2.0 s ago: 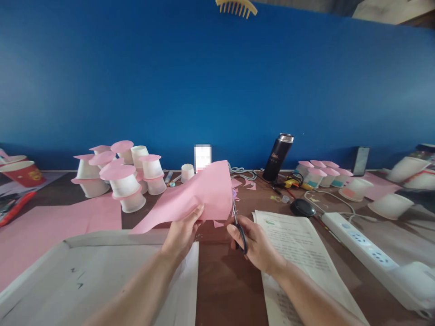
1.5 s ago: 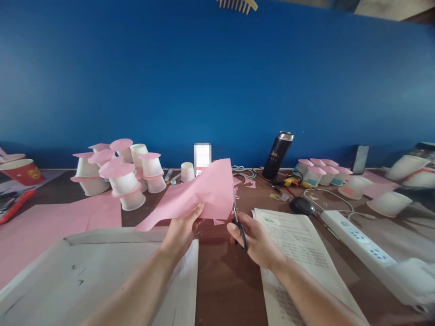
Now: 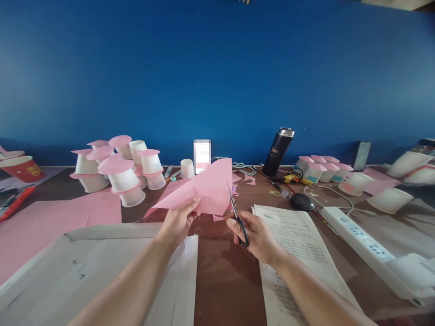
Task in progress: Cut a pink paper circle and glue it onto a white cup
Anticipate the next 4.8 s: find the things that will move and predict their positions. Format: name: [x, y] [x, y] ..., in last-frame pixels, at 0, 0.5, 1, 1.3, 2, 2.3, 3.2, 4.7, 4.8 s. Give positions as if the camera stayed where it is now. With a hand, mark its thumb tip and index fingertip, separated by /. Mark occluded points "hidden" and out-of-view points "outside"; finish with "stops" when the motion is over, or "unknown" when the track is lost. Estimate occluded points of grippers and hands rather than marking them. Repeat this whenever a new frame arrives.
black-handled scissors: [237, 217] [235, 219] [237, 219] [237, 219] [236, 219] [235, 218] [232, 222] stops
left hand: [201, 201]/[198, 192] [190, 194]/[191, 187] [196, 196]/[191, 187] [197, 197]/[192, 186] [193, 196]/[189, 183] [192, 194]/[187, 182] [194, 195]/[191, 189] [206, 201]/[204, 190] [205, 202]/[203, 190]
right hand: [228, 221]/[228, 225] [227, 224]/[230, 231] [227, 224]/[234, 232] [228, 223]/[230, 228] [228, 224]/[232, 231] [227, 223]/[228, 229] [223, 228]/[227, 235] [223, 231]/[220, 230] [223, 231]/[220, 230]

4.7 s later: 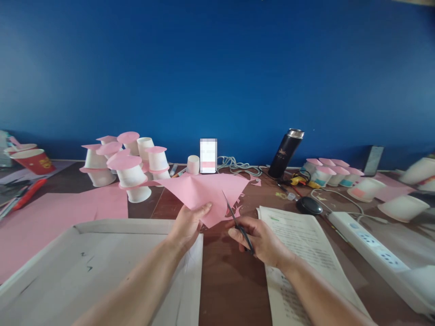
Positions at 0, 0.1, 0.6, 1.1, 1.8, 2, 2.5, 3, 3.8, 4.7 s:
right hand: [230, 232]/[226, 230] [230, 232]/[226, 230] [231, 232]/[228, 231] [231, 234]/[228, 231] [230, 236]/[227, 234] [230, 237]/[227, 234] [230, 234]/[236, 239] [230, 235]/[236, 240] [231, 235]/[230, 237] [231, 235]/[229, 236]

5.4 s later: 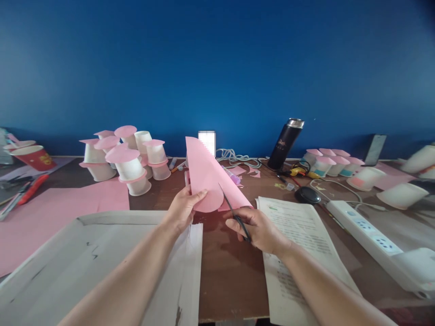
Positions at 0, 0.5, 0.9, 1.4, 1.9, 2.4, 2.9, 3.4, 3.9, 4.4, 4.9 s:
black-handled scissors: [235, 215] [232, 215] [232, 215] [234, 215] [233, 215] [242, 219] [239, 215] [234, 212] stops
left hand: [208, 189]/[207, 184] [214, 195]/[214, 195] [217, 196]/[215, 196] [216, 196]/[215, 197] [214, 198]/[213, 199] [213, 195]/[211, 197] [214, 195]/[212, 198] [219, 199]/[218, 202] [219, 199]/[219, 200] stops
right hand: [227, 223]/[224, 222] [224, 222]/[221, 221] [225, 222]/[221, 222] [225, 220]/[222, 222] [225, 224]/[225, 222] [238, 227]/[236, 225] [234, 225]/[231, 205] [231, 218]/[228, 222] [231, 217]/[232, 224] [231, 219]/[237, 227] [231, 218]/[231, 224]

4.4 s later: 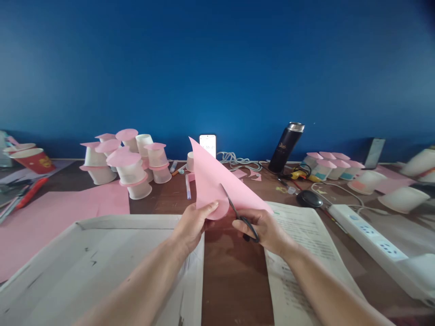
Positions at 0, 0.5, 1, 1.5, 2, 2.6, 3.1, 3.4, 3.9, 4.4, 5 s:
left hand: [220, 201]/[220, 202] [218, 203]/[217, 203] [218, 203]/[218, 204] [219, 202]/[218, 204] [216, 200]/[215, 204] [218, 203]/[218, 208] [219, 202]/[217, 207] [218, 203]/[216, 208] [218, 202]/[214, 208] [218, 201]/[214, 209] [217, 202]/[216, 205]
right hand: [233, 224]/[240, 231] [234, 223]/[233, 229] [234, 223]/[237, 231] [233, 224]/[234, 230] [239, 226]/[230, 221] [236, 226]/[239, 234] [234, 225]/[240, 234] stops

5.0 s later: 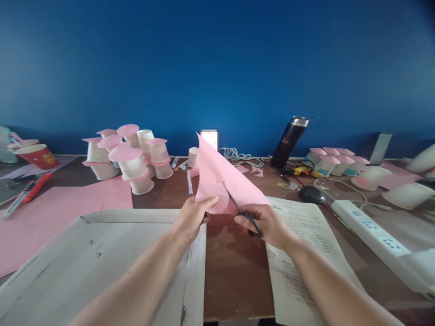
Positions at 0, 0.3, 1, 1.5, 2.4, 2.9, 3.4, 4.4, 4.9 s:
pink paper sheet: [222, 180] [222, 179] [228, 179] [231, 181] [229, 182] [227, 178] [232, 182] [240, 171] [237, 186]
right hand: [236, 219]/[245, 228] [236, 219]/[237, 222] [237, 220]/[237, 223] [237, 220]/[240, 225] [238, 221]/[235, 219] stops

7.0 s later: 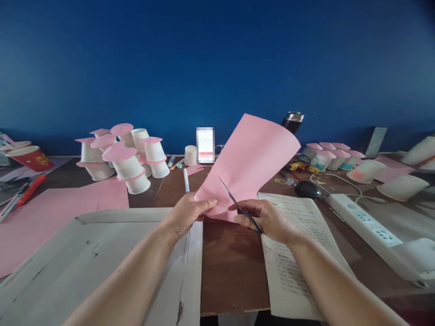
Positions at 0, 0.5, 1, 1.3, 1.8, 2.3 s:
pink paper sheet: [247, 163] [245, 167] [244, 164] [240, 165] [244, 164] [242, 170]

